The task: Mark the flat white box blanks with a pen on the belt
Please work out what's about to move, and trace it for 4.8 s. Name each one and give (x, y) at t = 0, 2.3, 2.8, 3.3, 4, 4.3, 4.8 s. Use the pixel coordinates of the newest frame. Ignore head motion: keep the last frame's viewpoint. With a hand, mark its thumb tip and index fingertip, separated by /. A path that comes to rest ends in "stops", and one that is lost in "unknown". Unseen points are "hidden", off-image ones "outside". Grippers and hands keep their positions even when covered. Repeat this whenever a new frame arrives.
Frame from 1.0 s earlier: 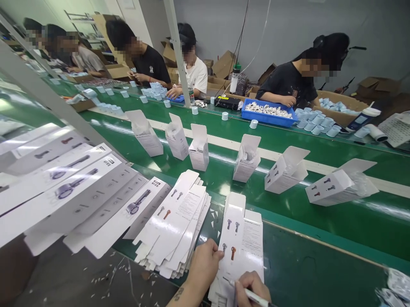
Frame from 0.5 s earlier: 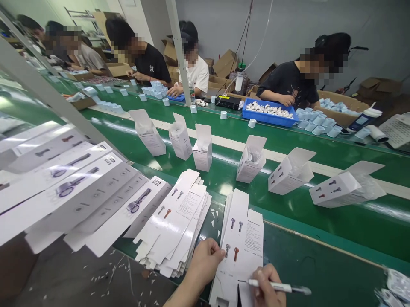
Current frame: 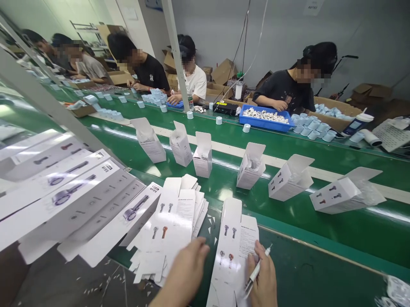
white pen: (258, 269) hidden outside (286, 285) outside outside (298, 299)
flat white box blank: hidden (253, 273) (249, 275) (168, 231) (167, 233) (167, 233) hidden
flat white box blank: hidden hidden hidden (255, 273) (258, 275) (254, 273) (165, 236)
left hand: (197, 245)/(198, 241) (237, 266)/(236, 268) (233, 267)/(232, 270) (180, 242)/(175, 238) (238, 267)/(235, 275) (236, 263)/(231, 272) (165, 243)/(158, 234)

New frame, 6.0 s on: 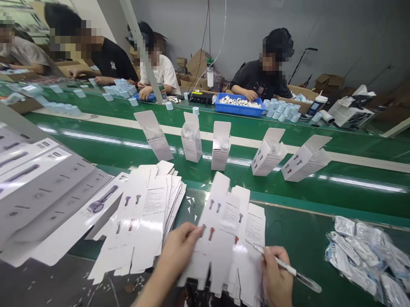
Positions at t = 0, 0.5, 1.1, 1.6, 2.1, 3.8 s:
white pen: (260, 262) (265, 247) (256, 282) (286, 271) (266, 247) (269, 254)
flat white box blank: (217, 234) (136, 222) (137, 221) (137, 221) hidden hidden
flat white box blank: (247, 243) (247, 243) (243, 237) (226, 231) (139, 218) hidden
flat white box blank: hidden hidden hidden (248, 238) (248, 238) (135, 226)
left hand: (203, 228)/(200, 240) (164, 234)/(162, 230) (224, 238)/(222, 245) (211, 229)/(209, 239) (156, 233)/(150, 225) (164, 234)/(163, 228)

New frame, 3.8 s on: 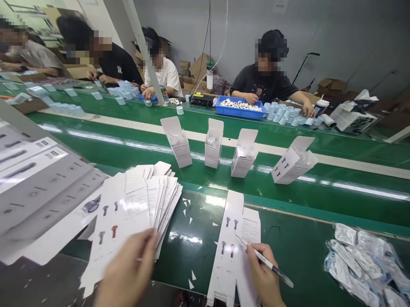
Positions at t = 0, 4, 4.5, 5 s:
white pen: (265, 261) (276, 288) (271, 281) (266, 275)
flat white box blank: hidden (238, 251) (183, 242) (118, 231)
left hand: (157, 237)/(157, 231) (220, 254)/(216, 256) unknown
right hand: (250, 248)/(249, 252) (263, 273)/(263, 290) unknown

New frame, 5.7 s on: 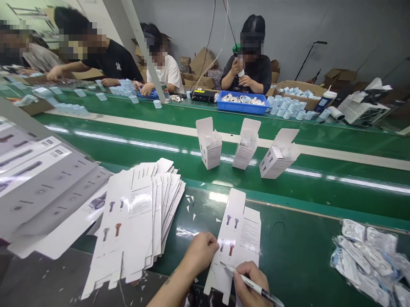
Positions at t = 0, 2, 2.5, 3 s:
stack of flat white box blanks: (142, 220) hidden hidden (183, 208)

